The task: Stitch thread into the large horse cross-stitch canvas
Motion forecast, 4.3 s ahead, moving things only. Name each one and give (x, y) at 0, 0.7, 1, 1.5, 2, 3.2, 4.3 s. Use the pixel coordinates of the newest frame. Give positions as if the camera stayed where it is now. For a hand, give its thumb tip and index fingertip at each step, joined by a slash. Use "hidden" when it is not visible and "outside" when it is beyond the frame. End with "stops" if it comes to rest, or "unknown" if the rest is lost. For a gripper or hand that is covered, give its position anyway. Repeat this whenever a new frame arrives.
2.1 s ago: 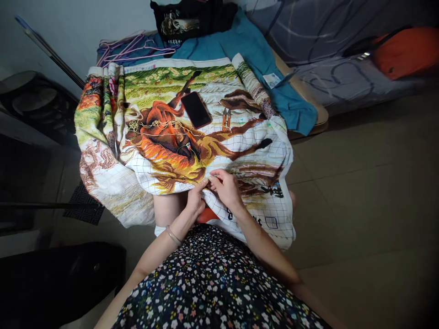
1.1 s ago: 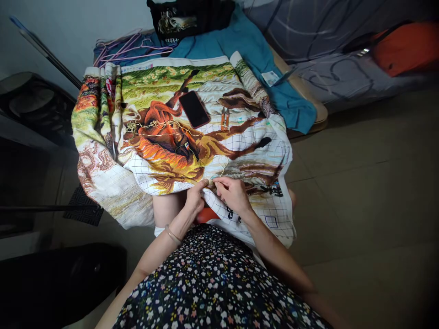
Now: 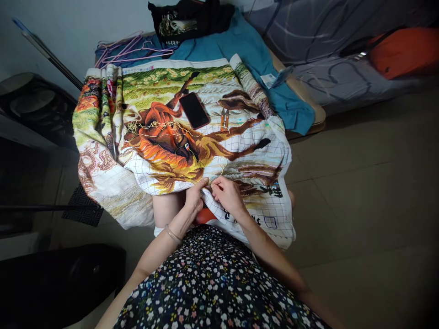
needle with yellow thread: (211, 184) (208, 184) (210, 181) (231, 163) (220, 179) (212, 184) (209, 184)
right hand: (212, 184)/(210, 188) (210, 184)/(208, 187) (210, 181)/(212, 179) (238, 159)/(238, 163) (223, 178)/(221, 179) (214, 185)/(209, 183) (210, 184)/(210, 188)

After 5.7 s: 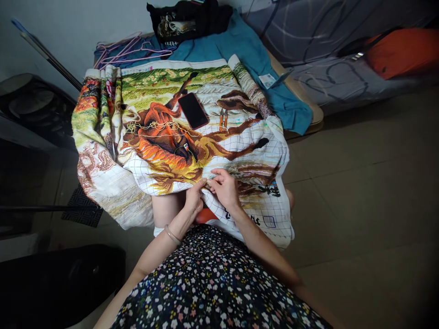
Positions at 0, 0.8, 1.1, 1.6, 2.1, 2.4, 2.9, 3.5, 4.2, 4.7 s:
needle with yellow thread: (210, 177) (231, 173) (213, 183) (212, 182) (209, 184) (208, 184) (210, 181) (348, 155) (214, 181) (213, 181)
right hand: (210, 180)/(210, 175) (233, 173)/(233, 175) (217, 183)/(211, 182) (215, 183)/(210, 184) (211, 184)/(210, 188) (210, 184)/(208, 187) (211, 182)/(212, 181) (340, 146)/(332, 161) (217, 181)/(211, 182) (217, 182)/(210, 183)

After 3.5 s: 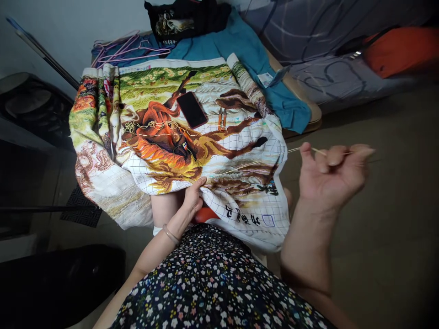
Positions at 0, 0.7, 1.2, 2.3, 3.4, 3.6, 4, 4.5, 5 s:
needle with yellow thread: (346, 153) (213, 180) (212, 180) (207, 182) (207, 182) (207, 182) (209, 176) (357, 141) (214, 181)
right hand: (338, 145)/(330, 159) (216, 180)/(210, 181) (216, 181)/(209, 182) (210, 182)/(207, 185) (211, 182)/(207, 185) (210, 182)/(208, 184) (210, 177)/(208, 176) (343, 138)/(328, 149) (217, 182)/(211, 182)

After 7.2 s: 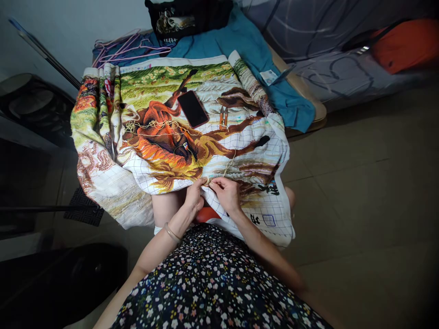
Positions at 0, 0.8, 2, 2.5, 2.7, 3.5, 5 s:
needle with yellow thread: (209, 183) (210, 182) (211, 175) (253, 167) (214, 181) (212, 180) (209, 183)
right hand: (211, 182)/(209, 185) (211, 184)/(209, 184) (213, 174)/(212, 175) (258, 163)/(258, 167) (216, 183)/(213, 182) (215, 182)/(210, 184) (211, 184)/(208, 184)

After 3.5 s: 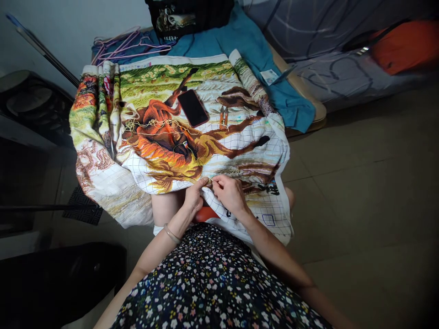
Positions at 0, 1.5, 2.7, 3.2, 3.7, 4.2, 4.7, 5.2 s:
needle with yellow thread: (212, 180) (209, 182) (209, 182) (207, 182) (210, 179) (319, 154) (215, 179) (212, 180)
right hand: (215, 182)/(210, 184) (211, 183)/(208, 184) (211, 184)/(208, 185) (210, 182)/(207, 183) (211, 181)/(210, 178) (317, 147)/(302, 154) (217, 182)/(212, 181) (217, 182)/(209, 181)

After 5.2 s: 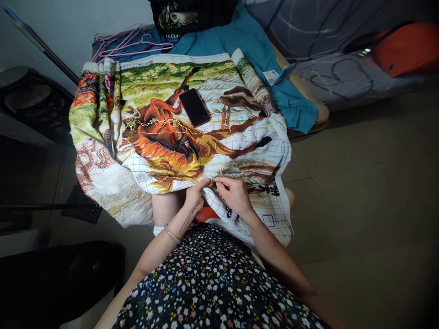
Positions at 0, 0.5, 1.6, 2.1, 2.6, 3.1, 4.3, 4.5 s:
needle with yellow thread: (213, 180) (212, 183) (208, 182) (208, 182) (208, 182) (210, 181) (253, 170) (215, 181)
right hand: (218, 183)/(210, 181) (214, 183)/(212, 186) (211, 182)/(209, 185) (211, 183)/(209, 186) (211, 183)/(208, 185) (211, 182)/(209, 184) (260, 166)/(260, 170) (218, 183)/(214, 181)

